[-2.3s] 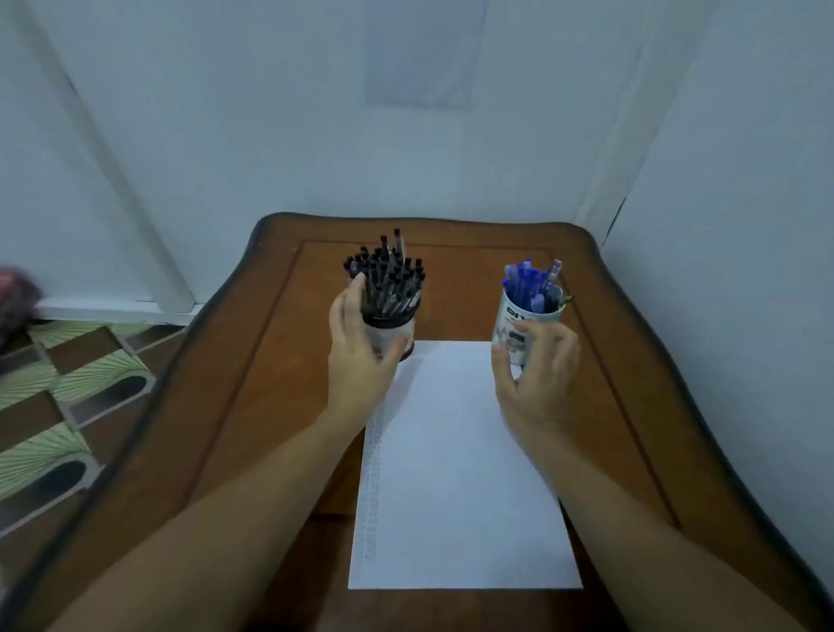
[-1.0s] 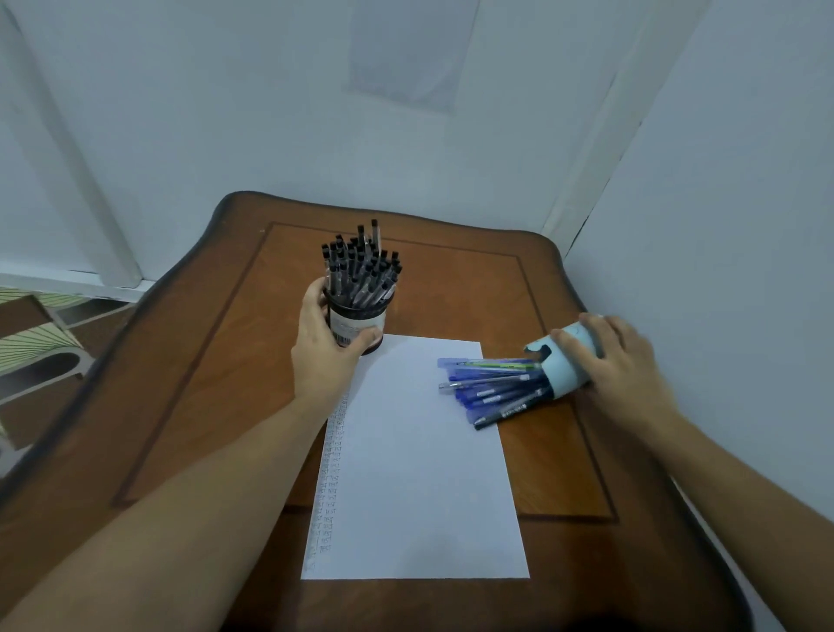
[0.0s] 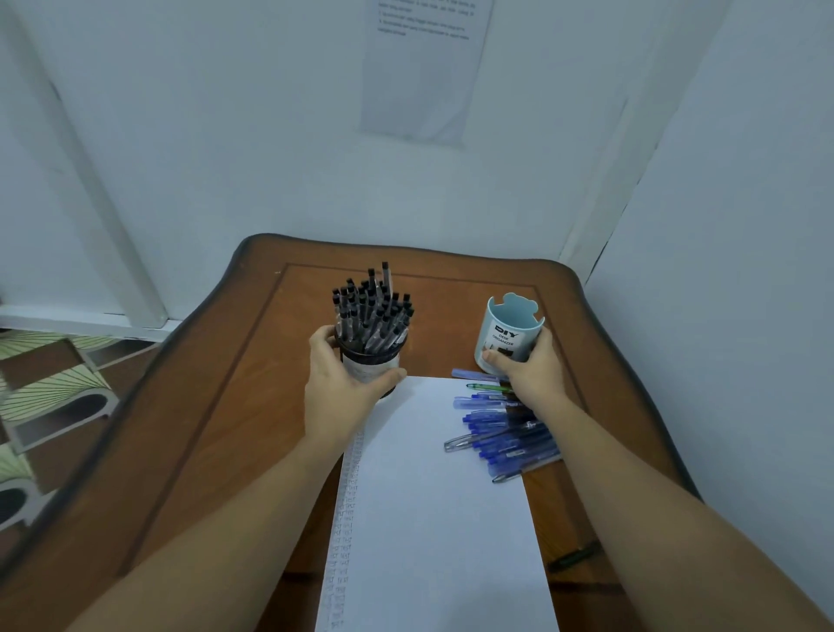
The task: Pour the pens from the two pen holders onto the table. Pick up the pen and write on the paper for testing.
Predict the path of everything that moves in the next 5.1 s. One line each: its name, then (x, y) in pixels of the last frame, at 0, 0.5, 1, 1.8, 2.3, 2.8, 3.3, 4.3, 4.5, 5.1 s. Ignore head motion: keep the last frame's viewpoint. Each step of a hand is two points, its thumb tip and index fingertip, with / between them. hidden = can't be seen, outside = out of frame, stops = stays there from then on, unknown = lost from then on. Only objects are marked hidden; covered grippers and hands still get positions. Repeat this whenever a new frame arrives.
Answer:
black mesh pen holder: (371, 369) (337, 349) (269, 338) (233, 334) (226, 308) (406, 316) stops
light blue pen holder: (508, 336) (510, 337) (509, 337) (507, 336) (506, 337) (507, 331) (502, 332) (494, 357) stops
bunch of black pens: (373, 313) (384, 349) (319, 368) (320, 395) (324, 401) (324, 401) (324, 401) (324, 401) (324, 401) (314, 394)
bunch of blue pens: (504, 430) (504, 430) (504, 430) (504, 430) (504, 430) (504, 430) (504, 430) (504, 430) (504, 430) (496, 380)
dark green pen: (576, 556) (576, 556) (576, 556) (576, 556) (576, 556) (576, 556) (576, 556) (578, 583) (558, 546) (512, 450)
left hand: (403, 372)/(342, 324) (350, 380)/(349, 323) (253, 368)/(295, 325) (223, 376)/(273, 328) (227, 333)/(212, 274) (431, 327)/(389, 278) (429, 331)/(391, 284) (398, 524)/(395, 529) (389, 506)/(391, 504) (411, 462)/(395, 425)
right hand: (484, 354)/(519, 325) (485, 355)/(519, 326) (485, 356)/(519, 329) (484, 355)/(518, 329) (485, 355)/(518, 330) (482, 355)/(514, 326) (475, 353)/(509, 327) (528, 486)/(513, 479) (526, 471)/(506, 465) (495, 415)/(488, 409)

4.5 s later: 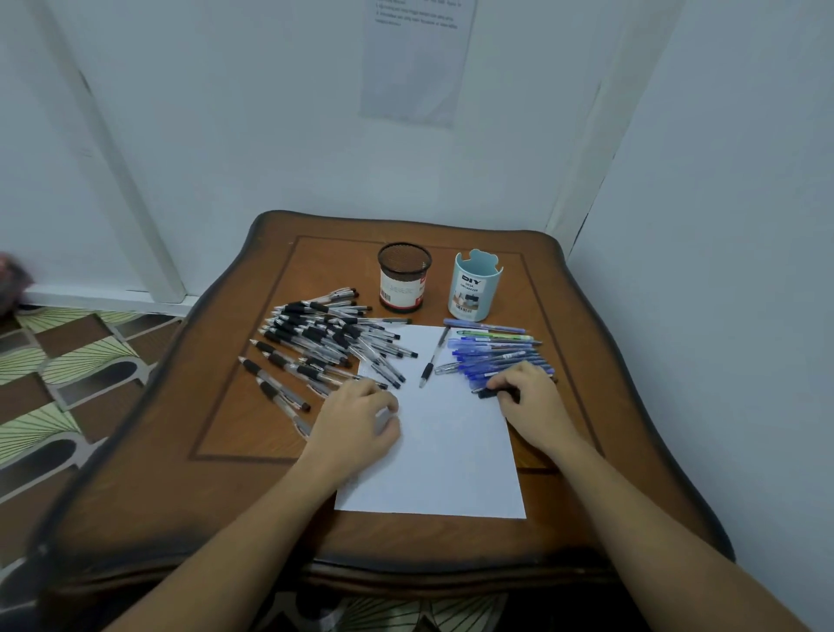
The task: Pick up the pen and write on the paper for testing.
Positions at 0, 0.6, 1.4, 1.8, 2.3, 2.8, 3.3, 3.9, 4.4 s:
bunch of blue pens: (496, 354) (480, 324) stops
white paper sheet: (434, 418) (434, 422) (476, 457) (468, 453) (468, 453) (468, 453) (478, 467) (501, 480) (495, 484)
dark green pen: (504, 388) (478, 341) (482, 352) (489, 349) (491, 346) (484, 347) (491, 362) (495, 369) hidden
clear pen with black grip: (434, 357) (434, 357) (434, 357) (418, 364) (386, 341) hidden hidden hidden hidden
left hand: (393, 413)/(394, 414) (410, 384)/(396, 360) (430, 428)/(428, 402) (413, 381)/(410, 380) (348, 345)/(361, 334) (331, 338)/(332, 314) (375, 393)/(374, 379) (408, 419)/(409, 394) (406, 422)/(396, 413)
right hand: (504, 392)/(488, 388) (480, 352)/(474, 349) (474, 347)/(467, 351) (477, 360)/(470, 359) (475, 366)/(470, 362) (478, 363)/(471, 357) (488, 378)/(480, 377) (485, 376)/(478, 375) (466, 347)/(456, 342)

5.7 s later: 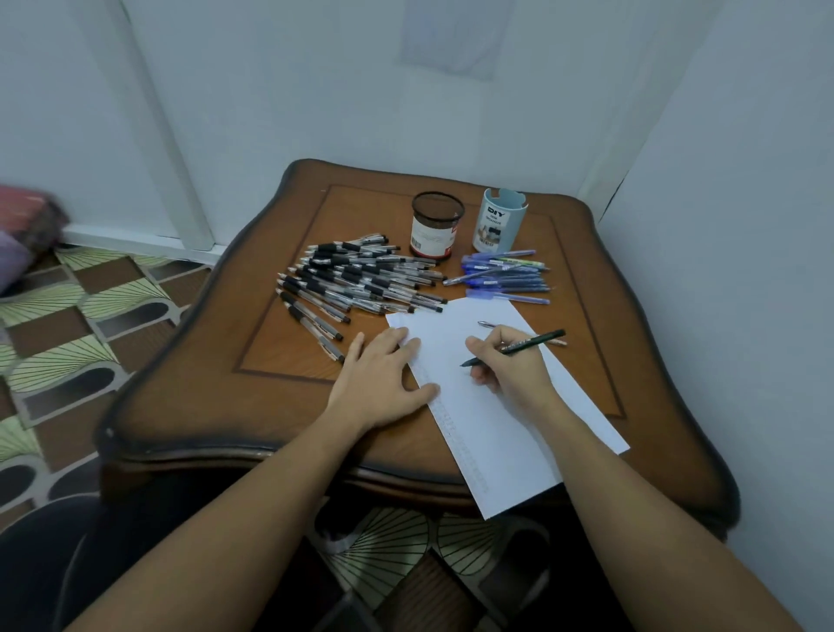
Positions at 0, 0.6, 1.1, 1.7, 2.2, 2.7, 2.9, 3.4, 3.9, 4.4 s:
dark green pen: (513, 348) (526, 407) (532, 425) (529, 430) (531, 430) (533, 430) (533, 430) (518, 395) (397, 349) outside
left hand: (440, 381)/(419, 335) (454, 403)/(429, 336) (448, 392)/(426, 339) (450, 393)/(427, 337) (450, 393)/(427, 337) (450, 394)/(427, 339) (450, 394)/(428, 339) (450, 394)/(427, 337) (311, 345)/(308, 326) outside
right hand: (466, 339)/(480, 356) (474, 410)/(492, 423) (487, 425)/(511, 449) (485, 439)/(511, 453) (487, 438)/(515, 455) (489, 439)/(515, 454) (489, 438)/(516, 451) (489, 374)/(490, 398) (370, 334)/(364, 325) outside

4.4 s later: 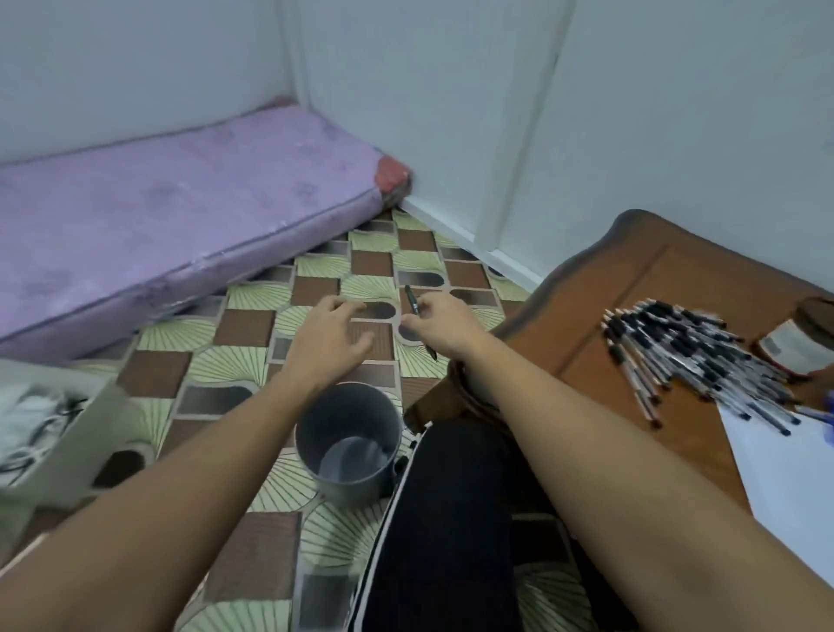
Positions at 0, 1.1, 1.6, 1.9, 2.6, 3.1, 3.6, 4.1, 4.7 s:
left hand: (369, 331)/(362, 304) (697, 391)/(697, 352) (824, 526)/(776, 460) (803, 522)/(770, 462) (790, 518)/(777, 468) stops
right hand: (400, 314)/(412, 319) (750, 402)/(749, 379) outside outside outside outside (831, 623)/outside outside outside

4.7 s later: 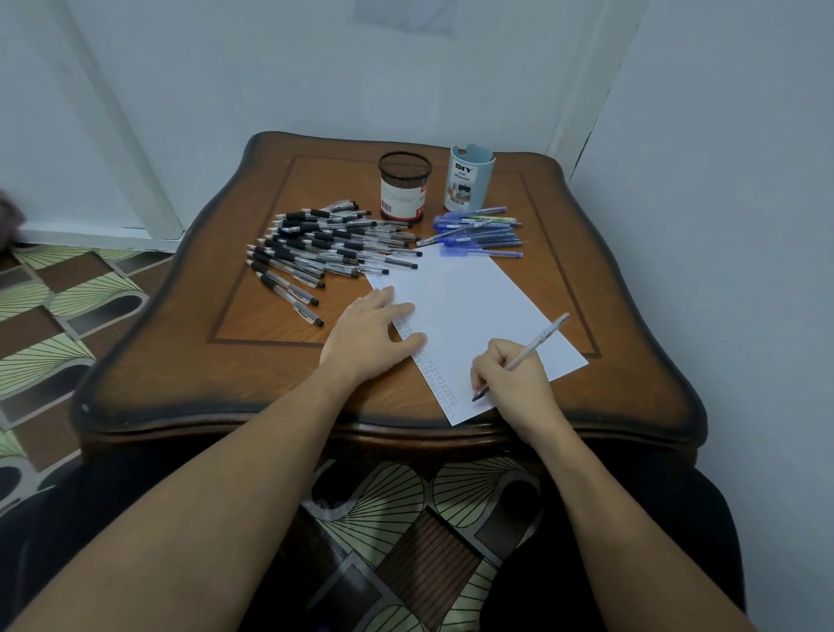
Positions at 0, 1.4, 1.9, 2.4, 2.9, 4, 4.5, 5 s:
white pen: (521, 356) outside outside hidden hidden hidden hidden hidden
blue ballpoint pen: (482, 253) (482, 253) (482, 253) (482, 253) (476, 264) (564, 298) (531, 340) (512, 374)
blue pen cap: hidden hidden hidden hidden (459, 252) (531, 284) stops
left hand: (424, 330)/(411, 298) outside (20, 342)/(17, 314) (412, 313)/(408, 291) (416, 320)/(407, 301) (429, 341)/(416, 306) stops
right hand: (473, 366)/(487, 379) outside (82, 304)/(85, 319) (475, 274)/(468, 277) (483, 258)/(485, 261) (556, 293)/(567, 270) (501, 310)/(482, 335) (452, 372)/(476, 388)

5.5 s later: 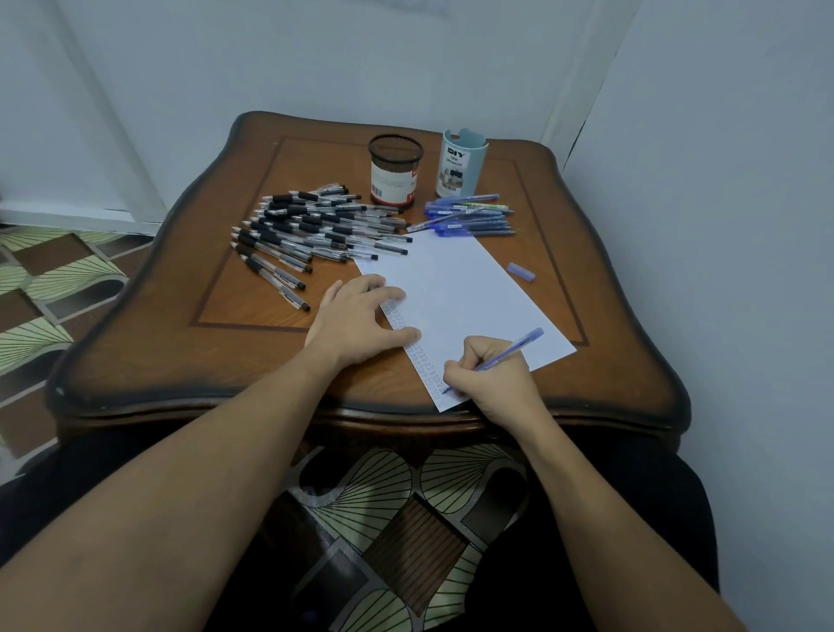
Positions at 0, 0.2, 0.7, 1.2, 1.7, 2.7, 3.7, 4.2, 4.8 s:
blue ballpoint pen: (496, 360) (498, 358) (497, 359) (502, 356) (520, 337) (495, 292) (467, 290) (450, 293) (583, 284)
blue pen cap: (521, 272) (521, 272) (521, 272) (521, 272) (521, 272) (440, 289) (413, 293) (404, 290) (567, 264)
left hand: (418, 328)/(404, 293) (419, 328)/(405, 294) (418, 328)/(406, 295) (418, 327)/(405, 295) (417, 328)/(405, 296) (413, 310)/(404, 268) (398, 299)/(402, 287) (392, 289)/(396, 284) (419, 319)/(410, 294)
right hand: (450, 369)/(475, 380) (452, 367)/(476, 379) (452, 367)/(477, 377) (455, 366)/(478, 379) (477, 306)/(483, 340) (458, 292)/(453, 276) (449, 276)/(434, 287) (452, 286)/(446, 296) (598, 297)/(591, 293)

